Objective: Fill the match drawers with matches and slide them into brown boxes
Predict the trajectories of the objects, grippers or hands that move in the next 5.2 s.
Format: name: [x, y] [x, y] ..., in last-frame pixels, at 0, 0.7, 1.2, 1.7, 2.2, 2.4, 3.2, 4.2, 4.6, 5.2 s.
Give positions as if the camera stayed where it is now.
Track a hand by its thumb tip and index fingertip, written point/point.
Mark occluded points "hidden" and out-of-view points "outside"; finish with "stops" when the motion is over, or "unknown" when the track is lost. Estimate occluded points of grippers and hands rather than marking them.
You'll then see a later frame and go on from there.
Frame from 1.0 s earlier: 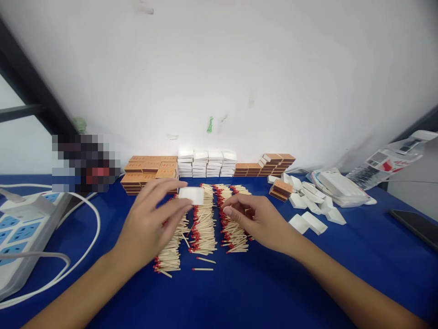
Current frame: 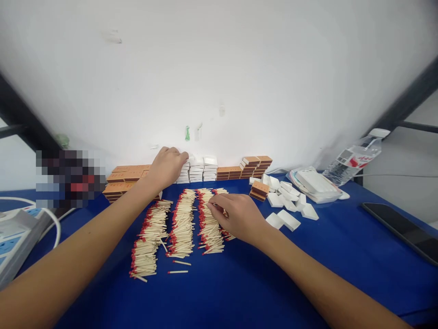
brown matchbox sleeve: [260, 186] [260, 186] [257, 184] [196, 219] [185, 223] [185, 219] [184, 223] [213, 198] [211, 191] [201, 198]
white match drawer: hidden hidden hidden hidden hidden hidden hidden [169, 215] [171, 218] [177, 229]
left hand: [183, 161]/[185, 163] [183, 160]/[189, 161] [167, 214]/[175, 204] [189, 237]/[190, 211] [181, 222]/[181, 212] [188, 233]/[184, 212] [184, 233]/[183, 213] [177, 222]/[171, 206] [178, 226]/[174, 209] [183, 240]/[183, 218]
right hand: [212, 204]/[212, 211] [218, 197]/[219, 203] [256, 191]/[260, 185] [184, 233]/[208, 229] [189, 223]/[196, 213] [188, 219]/[197, 211] [188, 223]/[198, 223] [208, 197]/[213, 206] [210, 194]/[215, 202] [202, 203]/[210, 210]

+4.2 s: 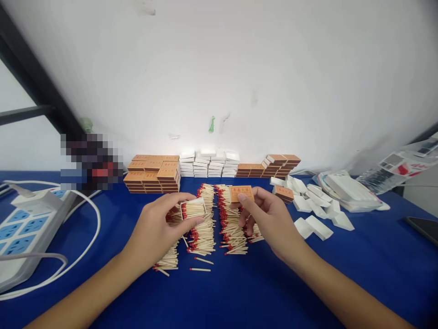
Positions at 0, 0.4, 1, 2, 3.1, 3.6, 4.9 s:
brown matchbox sleeve: [242, 195] [238, 187] [228, 194] [214, 201] [145, 172] [145, 175] [150, 172]
white match drawer: [194, 208] [197, 213] [204, 225] [206, 223] [218, 217] [218, 218] [223, 207]
left hand: [202, 217]/[195, 199] [205, 222]/[200, 203] [211, 237]/[211, 214] [215, 235]/[213, 212] [146, 177]/[142, 167] [151, 177]/[149, 173] [163, 178]/[162, 171]
right hand: [239, 194]/[239, 204] [240, 191]/[241, 200] [233, 200]/[237, 207] [223, 211]/[231, 216] [225, 210]/[223, 210] [225, 211]/[223, 211] [230, 203]/[229, 203]

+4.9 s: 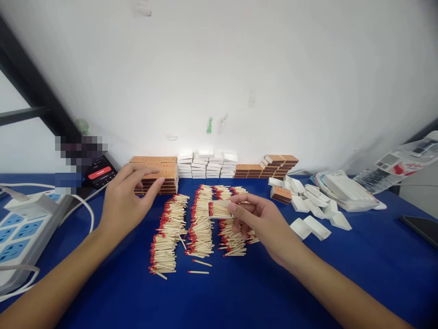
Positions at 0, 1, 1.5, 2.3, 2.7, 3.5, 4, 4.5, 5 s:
white match drawer: [221, 209] [231, 192] [227, 190] [226, 189] [224, 191] [199, 210] [206, 180] [224, 154] [217, 152]
left hand: [161, 180]/[159, 173] [178, 205]/[184, 199] [176, 205]/[183, 199] [178, 208]/[185, 204] [180, 209]/[188, 203] [187, 218]/[196, 215] [187, 219]/[197, 205] [186, 221]/[195, 211] [187, 221]/[195, 212]
right hand: [228, 205]/[228, 205] [235, 189]/[236, 190] [232, 193]/[233, 193] [234, 192]/[232, 188] [233, 191]/[232, 189] [218, 222]/[212, 217] [220, 186]/[219, 190] [234, 156]/[231, 159] [228, 157]/[222, 156]

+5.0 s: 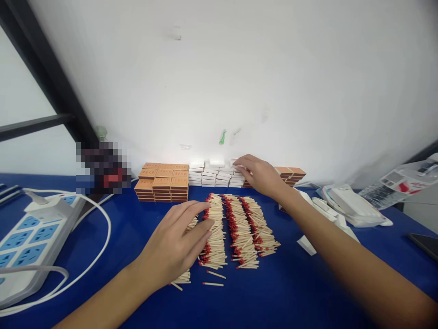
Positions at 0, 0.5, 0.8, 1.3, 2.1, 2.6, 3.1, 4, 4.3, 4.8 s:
brown matchbox sleeve: [293, 204] [291, 203] [288, 195] [230, 239] [231, 225] [226, 225] [242, 209] [269, 249] [271, 258] [296, 222]
white match drawer: hidden hidden hidden [214, 241] [208, 224] [207, 224] [197, 203] [219, 229] [222, 234] [254, 206]
left hand: [205, 231]/[214, 222] [206, 233]/[216, 227] [207, 231]/[218, 220] [221, 246]/[226, 228] [220, 235]/[217, 215] [217, 235]/[214, 213] [200, 213]/[194, 194] [218, 236]/[222, 217] [222, 243]/[228, 223] [220, 239]/[222, 214]
right hand: [241, 167]/[234, 166] [288, 208]/[288, 201] [284, 204]/[281, 196] [229, 249]/[226, 225] [237, 229]/[239, 234] [234, 232]/[235, 232] [246, 208]/[247, 219] [240, 223]/[247, 236] [234, 237]/[233, 237] [261, 203]/[260, 211]

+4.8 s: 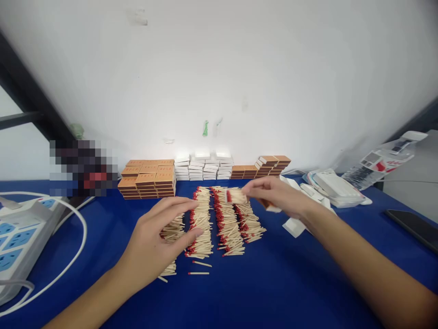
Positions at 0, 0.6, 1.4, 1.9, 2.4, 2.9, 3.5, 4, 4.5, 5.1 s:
brown matchbox sleeve: [271, 206] [276, 193] hidden hidden hidden hidden hidden [241, 228] [253, 216] hidden
white match drawer: [237, 196] [251, 181] [239, 184] [238, 182] [236, 180] [236, 178] [235, 178] [199, 217] [187, 188] [189, 153]
left hand: [200, 229]/[201, 205] [195, 221]/[198, 209] [193, 222]/[196, 211] [192, 222]/[196, 212] [191, 223]/[196, 213] [192, 224]/[196, 216] [191, 222]/[196, 213] [186, 223]/[202, 221] [184, 195]/[188, 193] [190, 154]/[191, 156]
right hand: [241, 191]/[243, 200] [252, 179]/[254, 185] [245, 185]/[244, 183] [245, 183]/[244, 180] [243, 182]/[243, 179] [243, 179]/[242, 177] [242, 180]/[243, 179] [212, 211]/[215, 220] [233, 187]/[233, 206] [239, 188]/[243, 206]

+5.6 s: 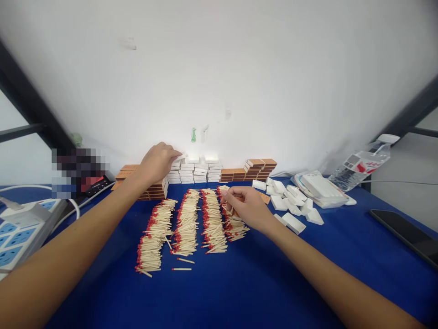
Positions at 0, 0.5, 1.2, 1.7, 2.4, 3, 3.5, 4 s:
brown matchbox sleeve: hidden hidden hidden [234, 204] [165, 186] [117, 180] stops
left hand: [176, 157]/[182, 159] [169, 161]/[180, 162] [174, 161]/[181, 161] [215, 206]/[216, 192] [154, 190]/[154, 185] [107, 186]/[107, 179] [122, 185]/[118, 172] [166, 185]/[172, 176]
right hand: [220, 189]/[226, 206] [220, 191]/[225, 206] [221, 189]/[225, 204] [233, 179]/[224, 193] [225, 187]/[213, 194] [235, 177]/[227, 191] [233, 178]/[226, 193] [231, 183]/[224, 195]

